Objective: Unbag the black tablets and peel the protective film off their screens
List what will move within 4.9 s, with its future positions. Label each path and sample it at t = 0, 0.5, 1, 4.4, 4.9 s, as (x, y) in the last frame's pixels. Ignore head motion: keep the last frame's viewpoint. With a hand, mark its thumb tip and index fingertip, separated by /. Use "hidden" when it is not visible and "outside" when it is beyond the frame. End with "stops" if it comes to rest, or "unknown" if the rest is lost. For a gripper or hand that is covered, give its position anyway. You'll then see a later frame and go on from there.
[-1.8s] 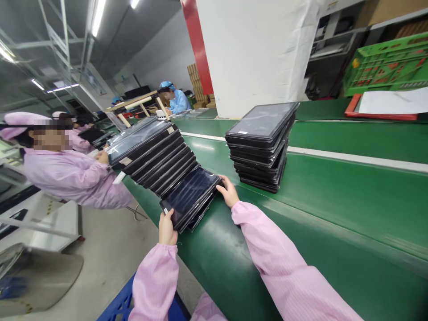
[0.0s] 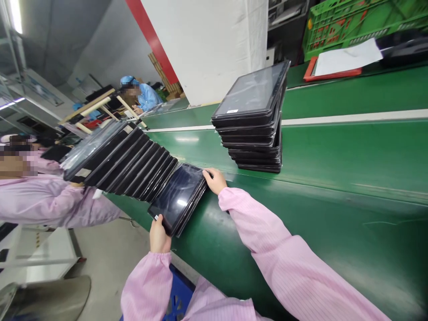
black tablet with white label: (178, 195) (187, 207) (275, 247) stops
black tablet with white label: (95, 146) (95, 146) hidden (63, 134) (195, 198)
clear protective film: hidden hidden hidden (59, 132) (193, 198)
black foam pad with pale stripe: hidden hidden hidden (72, 144) (197, 231)
left hand: (162, 215)/(162, 213) (167, 217)/(166, 217) (220, 250)/(219, 236) (23, 163)/(31, 166) (175, 221)/(179, 213)
right hand: (200, 172)/(201, 170) (211, 181)/(211, 176) (324, 235)/(327, 219) unknown

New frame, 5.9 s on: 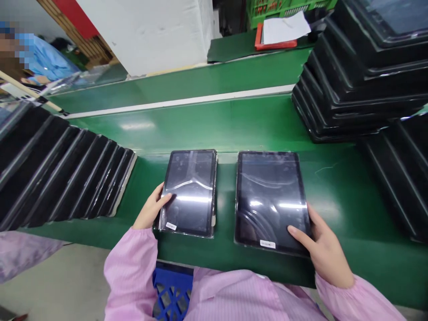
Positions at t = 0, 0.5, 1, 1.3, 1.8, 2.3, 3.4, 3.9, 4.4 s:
black tablet with white label: (190, 192) (199, 200) (205, 201) (201, 203) (201, 200) stops
clear protective film: (190, 192) (199, 200) (201, 201) (199, 203) (197, 200) (199, 199) (183, 188) (186, 193) (188, 190)
left hand: (172, 191)/(170, 182) (181, 202)/(177, 187) (172, 232)/(159, 212) (163, 238)/(163, 225) (179, 250)/(171, 233) (176, 243)/(173, 228) (154, 234)/(155, 237) (162, 243)/(161, 248) unknown

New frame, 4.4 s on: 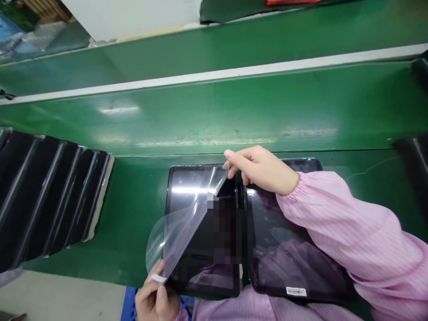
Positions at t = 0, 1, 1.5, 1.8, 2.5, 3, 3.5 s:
black tablet with white label: (202, 230) (202, 224) (192, 230) (189, 231) (199, 234) (196, 224) (196, 224)
clear protective film: (187, 225) (207, 245) (217, 244) (214, 244) (200, 232) (197, 223) (197, 223)
right hand: (221, 152)/(226, 174) (213, 188)/(232, 191) (220, 176)/(242, 176) unknown

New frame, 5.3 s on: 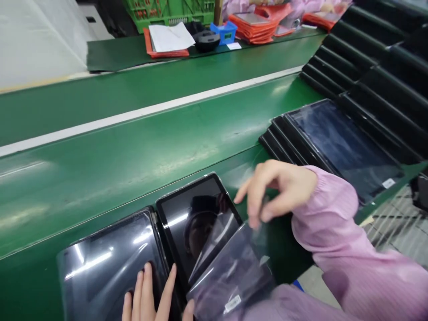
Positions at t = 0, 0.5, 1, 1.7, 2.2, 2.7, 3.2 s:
black tablet with white label: (211, 245) (211, 245) (211, 245) (213, 242) (218, 253) (211, 272) (145, 302)
black tablet with white label: (110, 276) (110, 276) (110, 276) (110, 276) (110, 276) (135, 280) outside
clear protective film: (107, 276) (107, 276) (107, 276) (107, 276) (107, 276) (134, 284) hidden
clear protective film: (231, 267) (201, 252) (186, 256) (212, 239) (218, 247) (211, 262) (145, 300)
right hand: (261, 222)/(246, 217) (182, 199)/(165, 197) (200, 179)/(191, 162) (228, 209)/(226, 206) (228, 226)/(228, 205) (229, 245)/(229, 212) (164, 285)/(175, 259)

